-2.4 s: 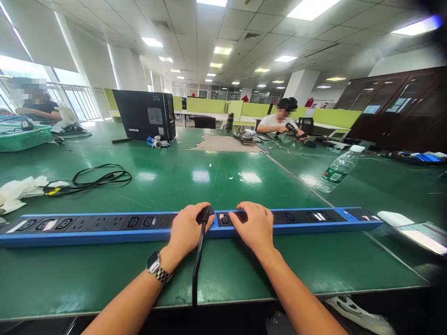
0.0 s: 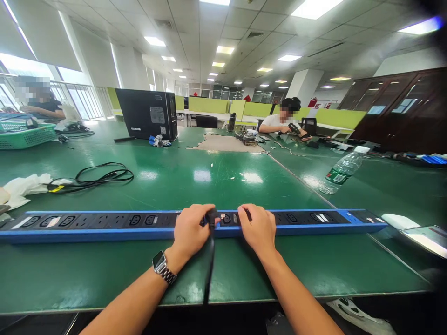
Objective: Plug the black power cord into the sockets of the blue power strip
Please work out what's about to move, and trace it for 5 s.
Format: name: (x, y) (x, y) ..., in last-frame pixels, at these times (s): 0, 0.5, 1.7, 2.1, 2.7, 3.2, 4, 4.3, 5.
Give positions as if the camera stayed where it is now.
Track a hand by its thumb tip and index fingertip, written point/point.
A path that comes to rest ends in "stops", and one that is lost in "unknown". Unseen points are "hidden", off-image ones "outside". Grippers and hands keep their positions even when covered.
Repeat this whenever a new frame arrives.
black power cord: (212, 255) (128, 265) (151, 265) (152, 264) (155, 262) (154, 259) (154, 260) (144, 257) (215, 255)
left hand: (214, 215)/(213, 206) (154, 217)/(152, 211) (171, 225)/(170, 209) (171, 225)/(171, 211) (171, 222)/(171, 212) (171, 222)/(171, 211) (172, 222)/(171, 211) (169, 213)/(166, 204) (213, 221)/(216, 213)
right hand: (241, 208)/(239, 211) (239, 208)/(238, 213) (237, 210)/(237, 210) (196, 238)/(198, 217) (198, 237)/(199, 216) (198, 236)/(199, 213) (198, 237)/(198, 218) (216, 219)/(225, 200) (228, 212)/(227, 221)

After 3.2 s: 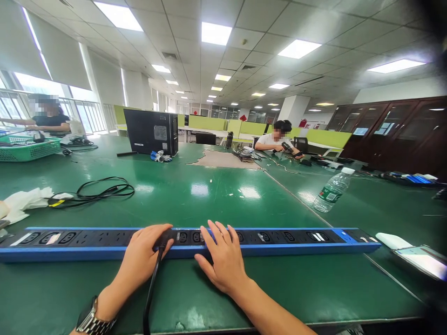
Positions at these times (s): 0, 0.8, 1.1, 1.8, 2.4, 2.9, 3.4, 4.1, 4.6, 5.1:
black power cord: (153, 279) (152, 280) (145, 276) (215, 275) (255, 270) (282, 285) (234, 277) (220, 280) (177, 276) (147, 281)
left hand: (172, 239)/(171, 228) (173, 239)/(172, 228) (171, 230)/(168, 220) (213, 239)/(215, 231) (217, 250)/(211, 216) (218, 250)/(211, 216) (217, 248)/(213, 216) (207, 243)/(214, 225) (191, 219)/(187, 210) (171, 237)/(171, 229)
right hand: (197, 255)/(200, 231) (198, 256)/(198, 235) (216, 237)/(225, 218) (228, 230)/(226, 239) (236, 213)/(231, 211) (255, 235)/(252, 234) (221, 229)/(218, 229) (210, 229)/(212, 235) (224, 217)/(225, 227) (223, 219)/(224, 228)

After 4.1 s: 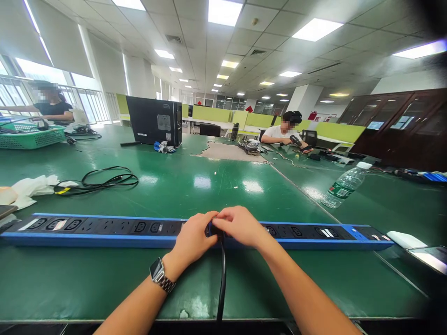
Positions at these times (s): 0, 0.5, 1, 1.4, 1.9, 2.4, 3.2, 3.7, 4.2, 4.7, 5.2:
black power cord: (223, 272) (181, 267) (150, 270) (142, 266) (208, 267) (220, 271) (290, 278) (285, 278) (274, 269) (212, 268) (217, 269)
left hand: (211, 235)/(218, 217) (195, 211)/(191, 201) (174, 228)/(174, 219) (173, 217)/(172, 210) (217, 228)/(217, 221) (214, 237)/(217, 212) (223, 242)/(216, 212) (223, 242)/(216, 213) (225, 241)/(222, 210) (213, 226)/(216, 217) (217, 233)/(220, 221)
right hand: (215, 221)/(216, 227) (228, 209)/(229, 219) (227, 212)/(228, 221) (227, 212)/(228, 221) (228, 211)/(228, 219) (210, 223)/(212, 222) (268, 227)/(262, 224) (263, 230)/(260, 229) (249, 217)/(246, 218) (237, 202)/(238, 211) (234, 206)/(233, 215)

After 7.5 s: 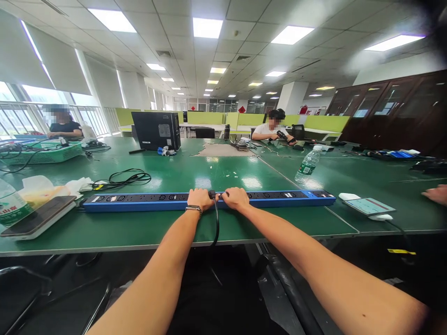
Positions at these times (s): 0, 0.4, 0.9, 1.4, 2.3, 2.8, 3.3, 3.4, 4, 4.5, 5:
black power cord: (217, 225) (216, 224) (217, 225) (216, 229) (194, 232) (180, 237) (183, 211) (175, 204) (201, 234) (203, 230) (204, 228)
left hand: (219, 195)/(207, 197) (218, 196)/(206, 197) (218, 196)/(207, 197) (218, 194)/(207, 195) (187, 186)/(183, 184) (184, 193)/(181, 189) (157, 149)/(155, 151) (135, 141)/(136, 144) (174, 180)/(174, 182) (186, 192)/(185, 188) (185, 194)/(185, 191)
right hand: (224, 193)/(227, 197) (224, 193)/(227, 197) (224, 193)/(227, 197) (224, 193)/(227, 196) (227, 192)/(227, 196) (228, 191)/(225, 192) (224, 269)/(222, 276) (227, 251)/(225, 259) (264, 242)/(265, 268) (244, 195)/(247, 200) (242, 192)/(244, 190)

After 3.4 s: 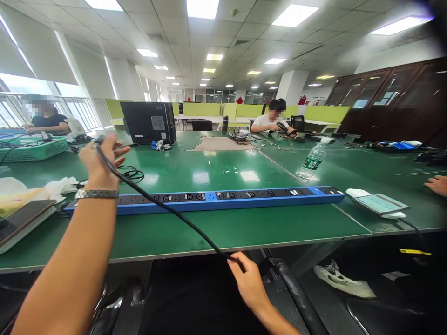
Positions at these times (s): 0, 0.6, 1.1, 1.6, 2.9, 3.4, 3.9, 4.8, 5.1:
black power cord: (168, 209) (200, 243) (202, 236) (203, 232) (227, 229) (223, 233) (223, 236) (244, 227) (243, 225)
left hand: (116, 135)/(118, 139) (166, 181)/(167, 182) (181, 193)/(180, 188) (180, 195)/(180, 191) (215, 194)/(214, 190) (213, 193)/(213, 187) (214, 195)/(214, 188) (243, 190)/(241, 184) (243, 190)/(242, 184)
right hand: (229, 259)/(227, 267) (273, 252)/(273, 280) (247, 196)/(249, 200) (244, 191)/(246, 188) (252, 193)/(256, 189) stops

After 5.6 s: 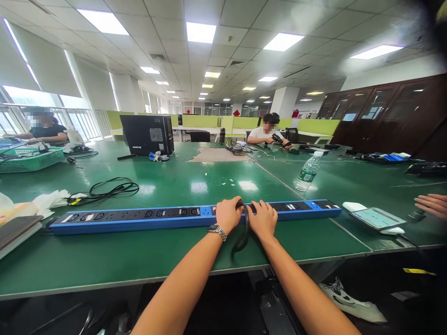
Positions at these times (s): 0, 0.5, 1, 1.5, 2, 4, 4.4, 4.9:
black power cord: (241, 245) (228, 247) (210, 228) (209, 224) (210, 226) (222, 245) (222, 247) (223, 250)
left hand: (242, 206)/(241, 199) (230, 192)/(231, 189) (157, 210)/(157, 202) (157, 211)/(156, 203) (157, 210)/(156, 202) (208, 208)/(205, 203) (206, 206)/(204, 200) (210, 210)/(208, 203)

